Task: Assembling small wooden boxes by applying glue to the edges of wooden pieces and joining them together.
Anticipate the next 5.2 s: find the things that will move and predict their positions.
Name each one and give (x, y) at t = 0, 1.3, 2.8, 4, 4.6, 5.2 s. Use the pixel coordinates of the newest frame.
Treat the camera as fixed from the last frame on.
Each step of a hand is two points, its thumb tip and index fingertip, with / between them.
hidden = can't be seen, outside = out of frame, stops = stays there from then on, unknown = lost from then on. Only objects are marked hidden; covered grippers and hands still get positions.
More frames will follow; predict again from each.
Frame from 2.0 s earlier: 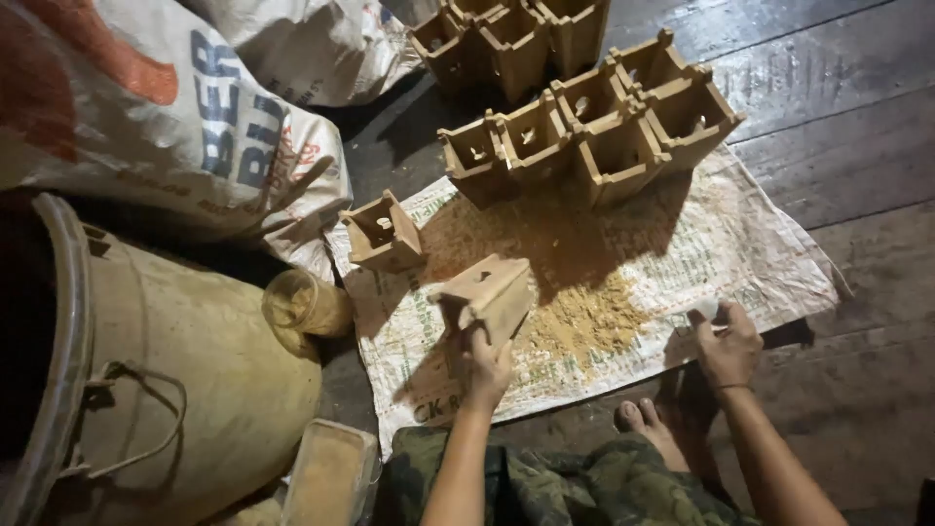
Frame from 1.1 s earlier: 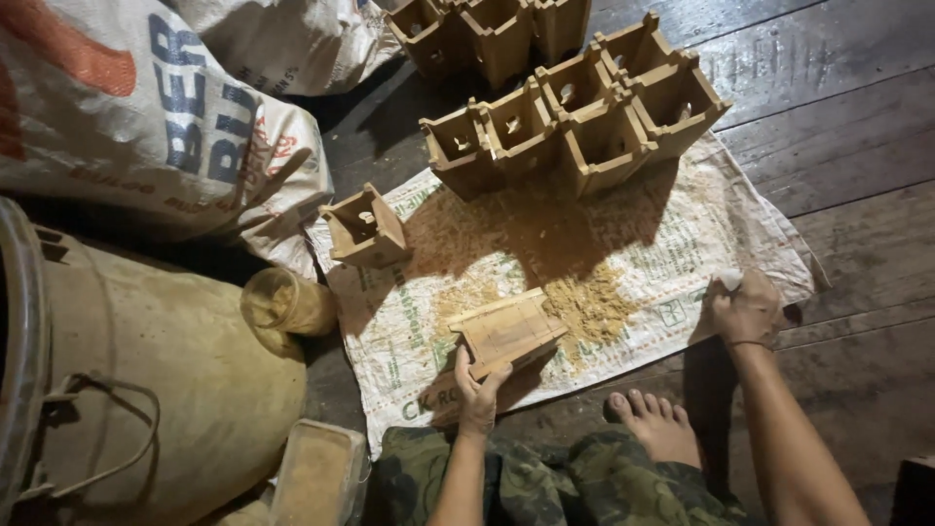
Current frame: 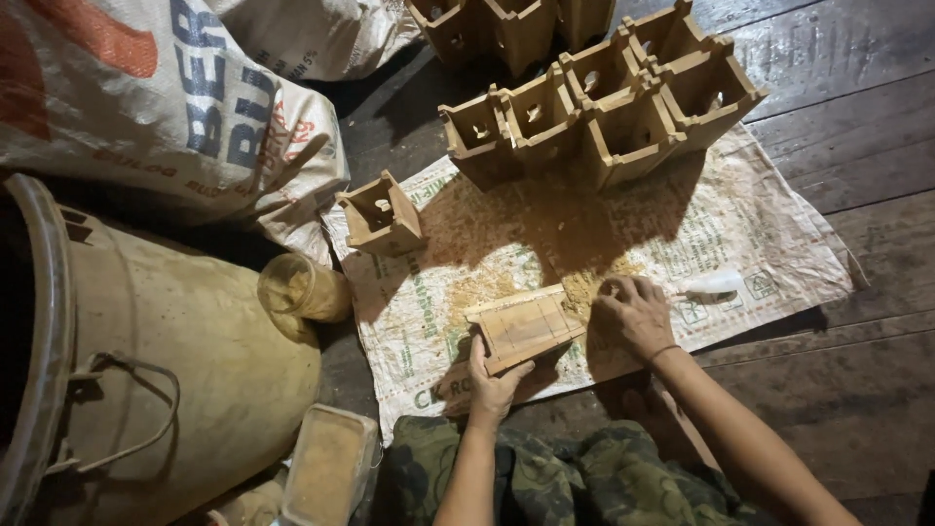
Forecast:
left hand: (521, 368)/(489, 338) (532, 362)/(505, 317) (532, 364)/(500, 318) (532, 362)/(506, 319) (534, 365)/(508, 327) (528, 365)/(500, 326)
right hand: (620, 315)/(599, 303) (580, 352)/(583, 331) (568, 345)/(583, 327) (588, 339)/(588, 335) (570, 334)/(583, 319) (568, 324)/(581, 312)

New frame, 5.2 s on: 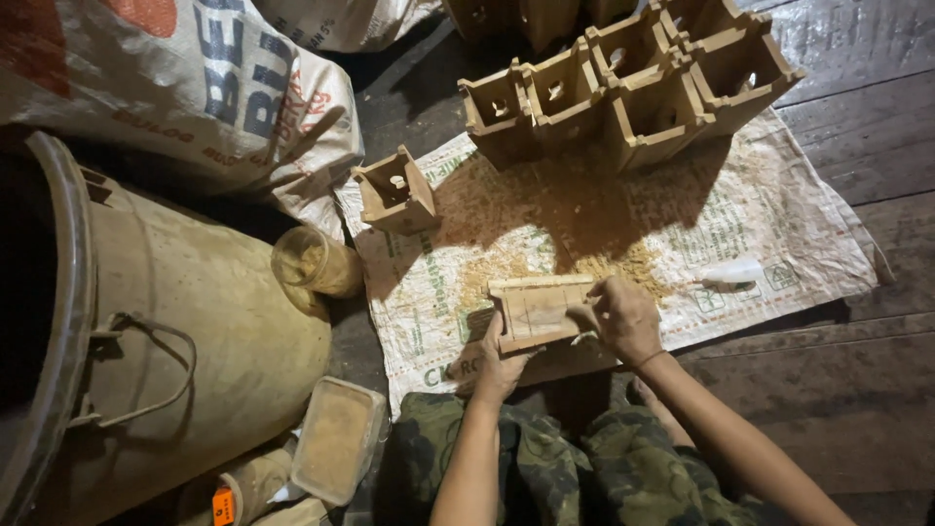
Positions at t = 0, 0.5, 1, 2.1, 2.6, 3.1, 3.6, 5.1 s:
small tapered wooden box: (542, 311) (551, 314) (542, 302) (545, 301) (549, 302) (552, 302) (554, 304) (565, 306)
left hand: (534, 348)/(508, 308) (543, 354)/(522, 319) (553, 339)/(520, 312) (541, 342)/(515, 314) (546, 345)/(518, 317) (540, 330)/(521, 300) (537, 336)/(523, 316) (557, 338)/(541, 311)
right hand: (576, 309)/(590, 298) (632, 307)/(635, 307) (565, 325)/(559, 318) (564, 343)/(561, 327) (628, 316)/(634, 310) (554, 349)/(537, 335) (544, 365)/(532, 342) (543, 356)/(528, 345)

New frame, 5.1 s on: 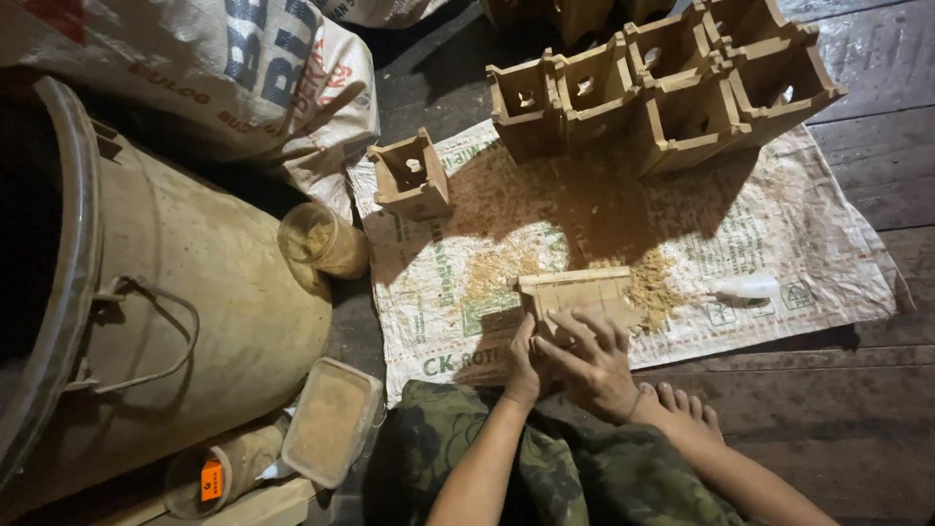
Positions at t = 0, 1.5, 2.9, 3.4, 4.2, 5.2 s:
right hand: (554, 355)/(540, 343) (621, 343)/(633, 298) (592, 364)/(584, 343) (633, 318)/(636, 315) (600, 320)/(603, 323) (574, 368)/(569, 348)

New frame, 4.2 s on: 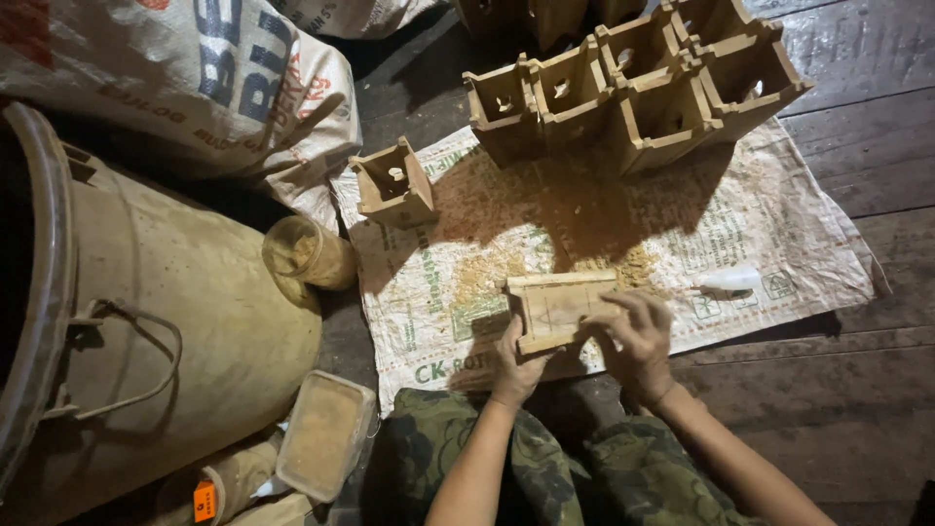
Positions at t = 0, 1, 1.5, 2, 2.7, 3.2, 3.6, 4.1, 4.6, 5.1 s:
right hand: (586, 318)/(589, 322) (562, 368)/(555, 349) (565, 362)/(561, 331) (559, 378)/(556, 365) (635, 325)/(636, 320) (615, 335)/(619, 323) (621, 329)/(625, 310) (640, 325)/(637, 325) (627, 323)/(628, 318) (595, 338)/(601, 326)

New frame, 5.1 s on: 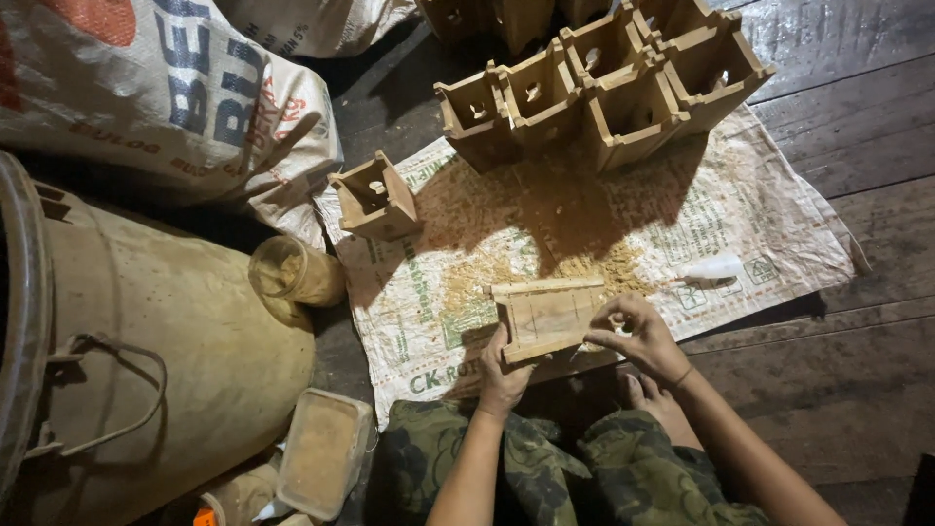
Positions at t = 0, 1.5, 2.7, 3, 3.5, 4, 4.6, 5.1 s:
right hand: (583, 338)/(589, 326) (589, 345)/(599, 305) (596, 340)/(609, 287) (628, 317)/(629, 301) (624, 315)/(631, 315) (608, 327)/(608, 308) (625, 318)/(627, 310) (601, 313)/(604, 320)

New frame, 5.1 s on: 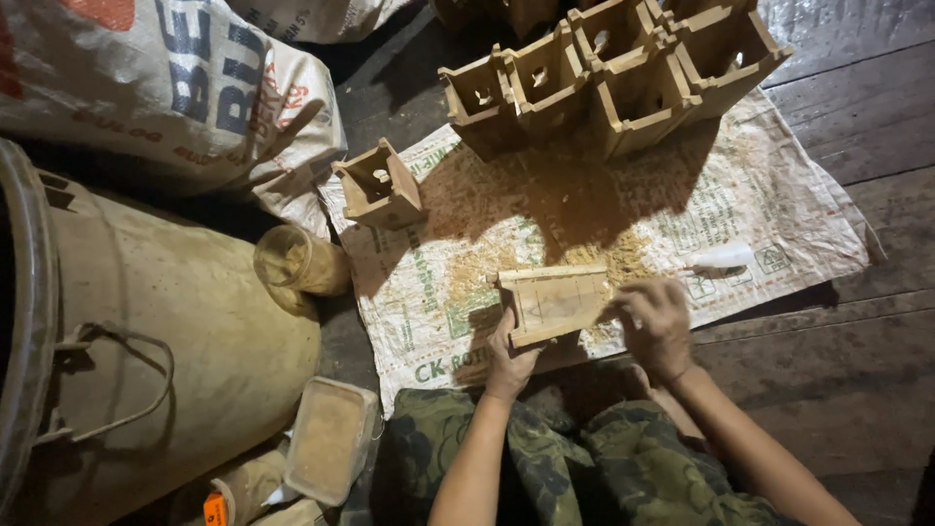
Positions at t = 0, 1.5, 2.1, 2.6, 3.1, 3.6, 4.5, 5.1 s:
small white glue bottle: (725, 256) (725, 256) (725, 256) (725, 256) (718, 266) (643, 315) (589, 341) (580, 344)
right hand: (608, 301)/(610, 308) (613, 323)/(587, 317) (611, 319)/(581, 318) (653, 298)/(645, 296) (724, 283)/(724, 260) (644, 335)/(649, 308) (593, 354)/(596, 335) (590, 361)/(589, 336)

